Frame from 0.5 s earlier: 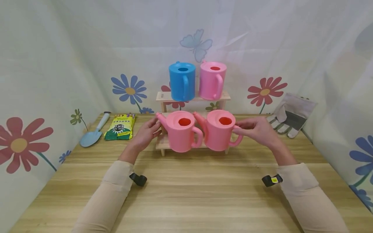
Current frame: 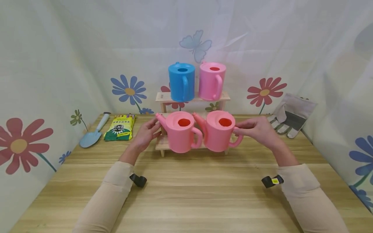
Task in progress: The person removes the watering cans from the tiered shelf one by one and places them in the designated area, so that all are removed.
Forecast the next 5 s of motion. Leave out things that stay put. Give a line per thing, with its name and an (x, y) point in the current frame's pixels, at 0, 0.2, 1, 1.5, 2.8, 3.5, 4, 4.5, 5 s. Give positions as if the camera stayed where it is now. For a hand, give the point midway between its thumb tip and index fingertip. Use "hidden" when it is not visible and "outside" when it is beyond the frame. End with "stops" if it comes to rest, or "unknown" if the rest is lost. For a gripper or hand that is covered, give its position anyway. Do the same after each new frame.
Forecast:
coral pink watering can: (219, 131) (219, 132) (233, 127) (252, 114) (241, 119) (236, 117) stops
right hand: (228, 128) (228, 129) (242, 119) (264, 112) (242, 117) (236, 118) (235, 117) (236, 107) (198, 126)

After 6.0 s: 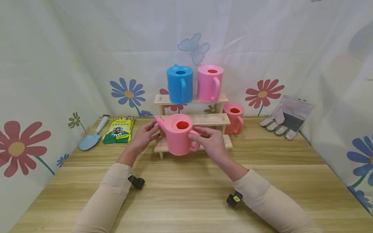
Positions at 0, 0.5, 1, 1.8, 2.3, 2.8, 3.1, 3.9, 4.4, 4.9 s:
coral pink watering can: (179, 135) (188, 130) (209, 116) (258, 100) (266, 101) (262, 110) (260, 115) (254, 121) stops
right hand: (187, 131) (198, 125) (222, 112) (273, 99) (278, 100) (266, 113) (262, 118) (254, 123) (255, 120) (255, 119)

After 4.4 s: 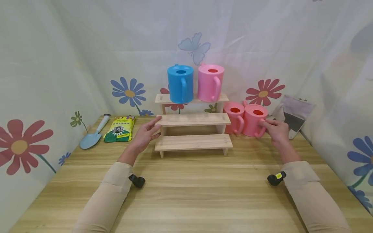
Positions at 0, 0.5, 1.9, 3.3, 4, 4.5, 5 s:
light pink watering can: (210, 83) (210, 83) (210, 83) (210, 83) (218, 87) (233, 98) (244, 106)
right hand: (256, 120) (256, 119) (223, 96) (214, 79) (223, 84) (240, 98) (253, 109)

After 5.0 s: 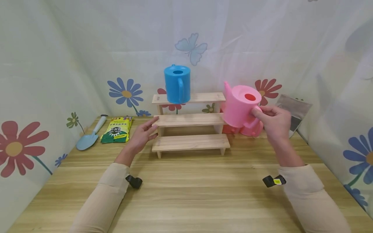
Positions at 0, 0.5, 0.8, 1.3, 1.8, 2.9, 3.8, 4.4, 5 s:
light pink watering can: (241, 106) (246, 112) (247, 116) (248, 124) (246, 131) (244, 139) stops
right hand: (250, 109) (255, 114) (256, 117) (259, 123) (254, 130) (254, 142) (250, 143) (251, 138) (244, 123)

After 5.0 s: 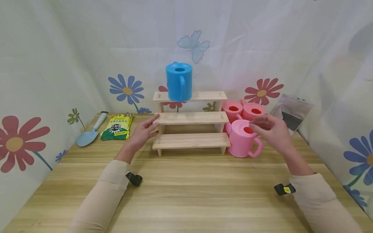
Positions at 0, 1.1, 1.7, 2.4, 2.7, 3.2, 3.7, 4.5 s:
blue watering can: (179, 82) (179, 82) (179, 82) (179, 82) (179, 82) (180, 84) (179, 84) (203, 93)
right hand: (246, 123) (204, 117) (192, 105) (177, 82) (176, 79) (183, 78) (184, 80) (211, 93)

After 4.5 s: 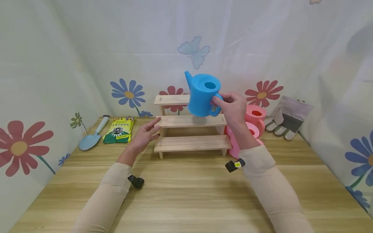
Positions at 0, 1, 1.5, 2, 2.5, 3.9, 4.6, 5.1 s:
blue watering can: (203, 95) (248, 101) (265, 99) (285, 104) (286, 120) (275, 145) (271, 143) (270, 142)
right hand: (212, 96) (258, 101) (271, 105) (290, 114) (298, 129) (287, 146) (282, 148) (279, 145)

